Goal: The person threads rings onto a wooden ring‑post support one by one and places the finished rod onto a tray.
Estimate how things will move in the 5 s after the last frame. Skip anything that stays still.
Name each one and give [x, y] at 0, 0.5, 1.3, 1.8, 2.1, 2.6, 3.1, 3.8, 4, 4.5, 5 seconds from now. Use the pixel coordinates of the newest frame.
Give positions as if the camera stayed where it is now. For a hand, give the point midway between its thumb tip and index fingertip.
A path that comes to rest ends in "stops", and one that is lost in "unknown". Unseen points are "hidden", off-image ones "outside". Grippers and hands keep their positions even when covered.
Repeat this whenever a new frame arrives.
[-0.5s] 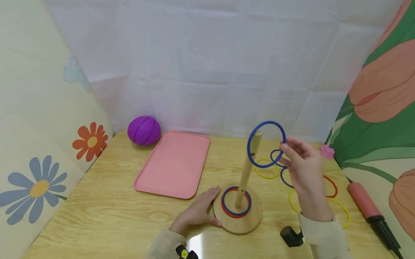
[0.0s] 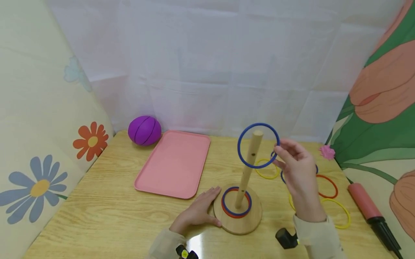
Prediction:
blue plastic ring: [259, 145] [255, 154] [249, 169] [245, 179] [242, 187] [239, 199] stops
right hand: [263, 143] [259, 151] [251, 167] [245, 175] [241, 180] [235, 188] [233, 191] [245, 185] [255, 182] [279, 182] [288, 188]

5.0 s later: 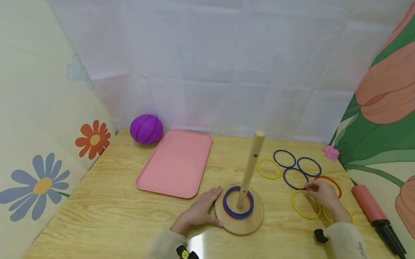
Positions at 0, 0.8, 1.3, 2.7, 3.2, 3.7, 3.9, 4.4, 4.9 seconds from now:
yellow plastic ring: [306, 204] [303, 207] [298, 204] [282, 163] [275, 154] [259, 151] [257, 156] [250, 174] [243, 189]
right hand: [290, 189] [290, 193] [288, 192] [280, 156] [277, 147] [264, 146] [260, 151] [248, 165] [240, 179]

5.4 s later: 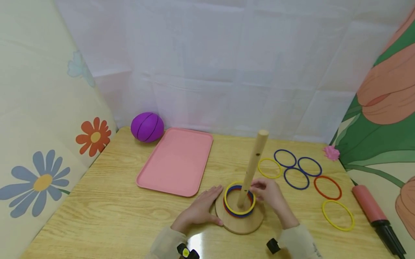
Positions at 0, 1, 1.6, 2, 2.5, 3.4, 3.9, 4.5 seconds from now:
yellow plastic ring: [338, 215] [338, 215] [338, 215] [338, 215] [338, 215] [339, 216] [336, 217] [328, 210]
right hand: [236, 186] [235, 190] [256, 181] [287, 178] [312, 187] [324, 200] [323, 203] [319, 198]

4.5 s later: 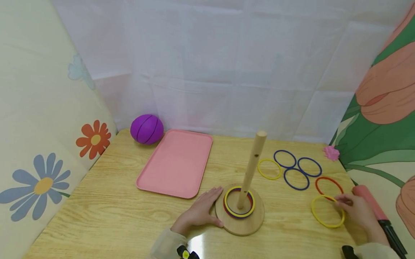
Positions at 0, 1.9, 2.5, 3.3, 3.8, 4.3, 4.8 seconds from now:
yellow plastic ring: [328, 211] [281, 153] [255, 158] [248, 181] [242, 196] [241, 199] [241, 200]
right hand: [320, 199] [279, 140] [257, 148] [245, 169] [237, 183] [236, 187] [235, 189]

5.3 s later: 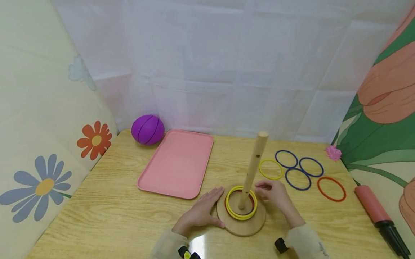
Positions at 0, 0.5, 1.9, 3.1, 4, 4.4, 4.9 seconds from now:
red plastic ring: [331, 189] [331, 189] [328, 191] [325, 180] [295, 150] [281, 145] [264, 152]
right hand: [242, 186] [278, 171] [314, 179] [317, 172] [288, 137] [271, 129] [258, 135]

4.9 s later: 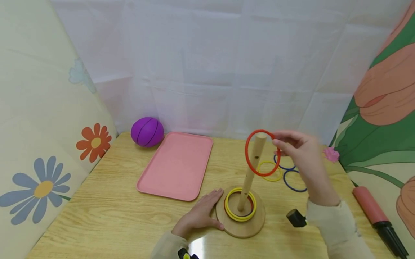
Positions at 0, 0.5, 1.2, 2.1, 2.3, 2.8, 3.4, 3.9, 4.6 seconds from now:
red plastic ring: [263, 153] [257, 165] [247, 187] [241, 202] stops
right hand: [257, 137] [252, 149] [241, 173] [236, 189] [236, 189] [235, 190] [236, 189] [259, 172] [284, 169]

